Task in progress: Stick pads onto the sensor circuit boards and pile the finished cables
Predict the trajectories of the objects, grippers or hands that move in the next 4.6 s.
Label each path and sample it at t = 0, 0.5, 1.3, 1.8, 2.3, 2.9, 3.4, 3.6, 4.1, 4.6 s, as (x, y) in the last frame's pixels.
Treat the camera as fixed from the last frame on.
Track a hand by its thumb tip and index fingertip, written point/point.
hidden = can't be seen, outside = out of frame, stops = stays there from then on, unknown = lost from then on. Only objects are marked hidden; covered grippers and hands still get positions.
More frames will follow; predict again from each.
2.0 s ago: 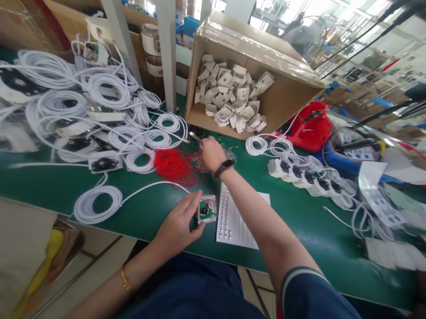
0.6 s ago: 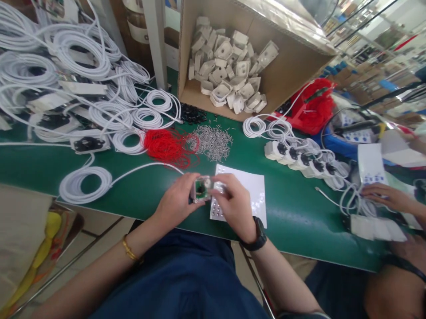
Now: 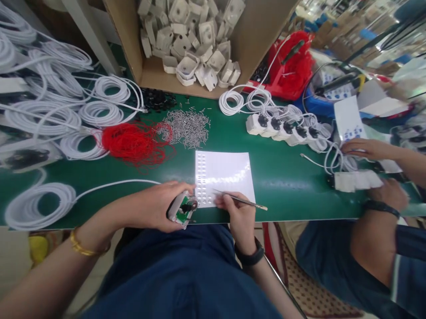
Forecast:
sensor unit with coiled white cable: (182, 208) (183, 209) (179, 194) (181, 186) (181, 186) (181, 186) (180, 186) (181, 185) (186, 189) (188, 190)
dark metal tweezers: (241, 200) (241, 201) (243, 201) (211, 189) (214, 185) (214, 185) (211, 184) (213, 184) (186, 67) (210, 68)
left hand: (180, 225)/(200, 190) (184, 222)/(198, 192) (182, 212)/(176, 179) (187, 207)/(174, 175) (187, 206)/(174, 174) (187, 206)/(174, 175) (184, 204)/(166, 172) (180, 201)/(176, 187) (181, 198)/(188, 188) (181, 197)/(182, 174)
right hand: (223, 194)/(223, 195) (225, 195)/(221, 200) (234, 197)/(232, 197) (203, 186)/(204, 188) (202, 184)/(204, 185) (201, 184)/(201, 185) (199, 182)/(201, 183) (197, 185)/(198, 186) (183, 68)/(186, 74) (204, 78)/(205, 90)

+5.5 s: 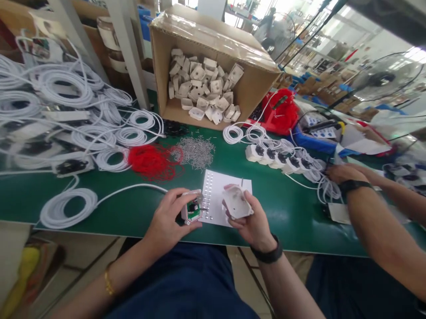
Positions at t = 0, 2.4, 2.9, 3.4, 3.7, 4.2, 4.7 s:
sensor unit with coiled white cable: (192, 209) (185, 204) stops
dark metal tweezers: (242, 184) hidden hidden (231, 155) (218, 185) (198, 176) (197, 196)
white plastic sensor cover: (237, 202) hidden hidden (186, 207) stops
left hand: (199, 220)/(196, 193) (195, 164)/(194, 157) (196, 156)/(199, 158) (177, 136)/(174, 139) (143, 199)/(142, 204) (162, 203)/(157, 203) (160, 197)/(160, 194)

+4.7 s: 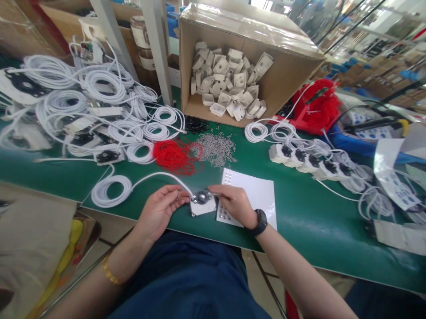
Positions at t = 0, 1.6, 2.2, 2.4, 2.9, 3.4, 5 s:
sensor unit with coiled white cable: (202, 203) hidden (197, 203) (199, 204) (199, 204) (193, 204) (194, 208)
dark metal tweezers: (216, 194) hidden (220, 205) (230, 198) (217, 213) (194, 207) hidden
white plastic sensor cover: (203, 206) hidden (198, 206) (200, 206) (200, 206) (193, 207) (194, 213)

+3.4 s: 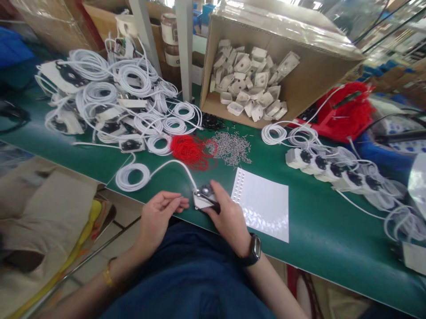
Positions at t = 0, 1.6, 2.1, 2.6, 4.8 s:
sensor unit with coiled white cable: (205, 198) (205, 200) (304, 152) (287, 155) (287, 155)
white plastic sensor cover: (204, 201) (205, 205) (283, 153) (281, 155) (285, 157)
right hand: (207, 207)/(211, 181) (211, 209)/(212, 187) (283, 159)/(303, 143) (277, 161)/(289, 154) unknown

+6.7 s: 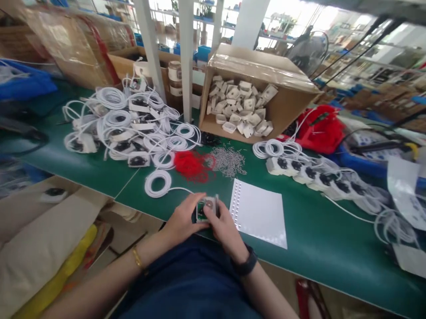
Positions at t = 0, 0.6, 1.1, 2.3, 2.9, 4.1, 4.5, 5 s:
sensor unit with coiled white cable: (206, 209) (213, 211) (212, 210) (213, 209) (215, 208) (215, 210) (215, 211) (214, 207)
dark metal tweezers: (217, 206) (225, 204) (222, 202) (249, 158) (268, 189) (281, 196) (290, 194) (282, 201)
thin red rubber ring: hidden hidden hidden (237, 168) (251, 204) (264, 204) (274, 216) (273, 215)
thin red rubber ring: hidden hidden hidden (236, 168) (250, 204) stops
left hand: (207, 225)/(204, 195) (213, 223)/(215, 199) (214, 220)/(216, 195) (213, 221)/(216, 198) (217, 218)/(217, 197) (215, 222)/(215, 197) (215, 221)/(216, 196) (215, 219)/(214, 189)
right hand: (206, 208)/(208, 203) (216, 209)/(212, 202) (219, 201)/(214, 202) (239, 170)/(245, 175) (263, 196)/(263, 196) (277, 203)/(279, 206) (282, 201)/(281, 202) (280, 203)/(278, 205)

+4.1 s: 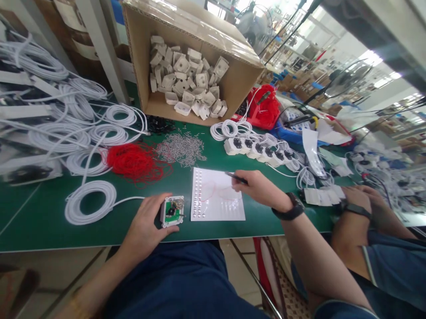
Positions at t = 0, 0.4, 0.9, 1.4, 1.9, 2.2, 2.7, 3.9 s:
sensor unit with coiled white cable: (173, 211) (173, 212) (171, 209) (167, 201) (163, 205) (162, 209) (167, 208) (168, 210)
dark metal tweezers: (237, 178) (245, 172) (238, 181) (168, 215) (179, 187) (175, 179) (166, 184) (161, 182)
thin red rubber ring: (223, 190) (234, 195) (232, 195) (157, 254) hidden hidden hidden hidden
left hand: (175, 223)/(172, 196) (175, 223)/(173, 194) (174, 221)/(168, 189) (174, 213)/(169, 189) (174, 221)/(164, 191) (172, 225)/(164, 195) (174, 227)/(156, 200) (173, 224)/(165, 199)
right hand: (235, 186)/(236, 188) (239, 180)/(238, 181) (237, 183)/(236, 185) (169, 219)/(165, 221) (172, 191)/(172, 194) (169, 189)/(171, 193) (163, 191)/(168, 197) (166, 188)/(172, 192)

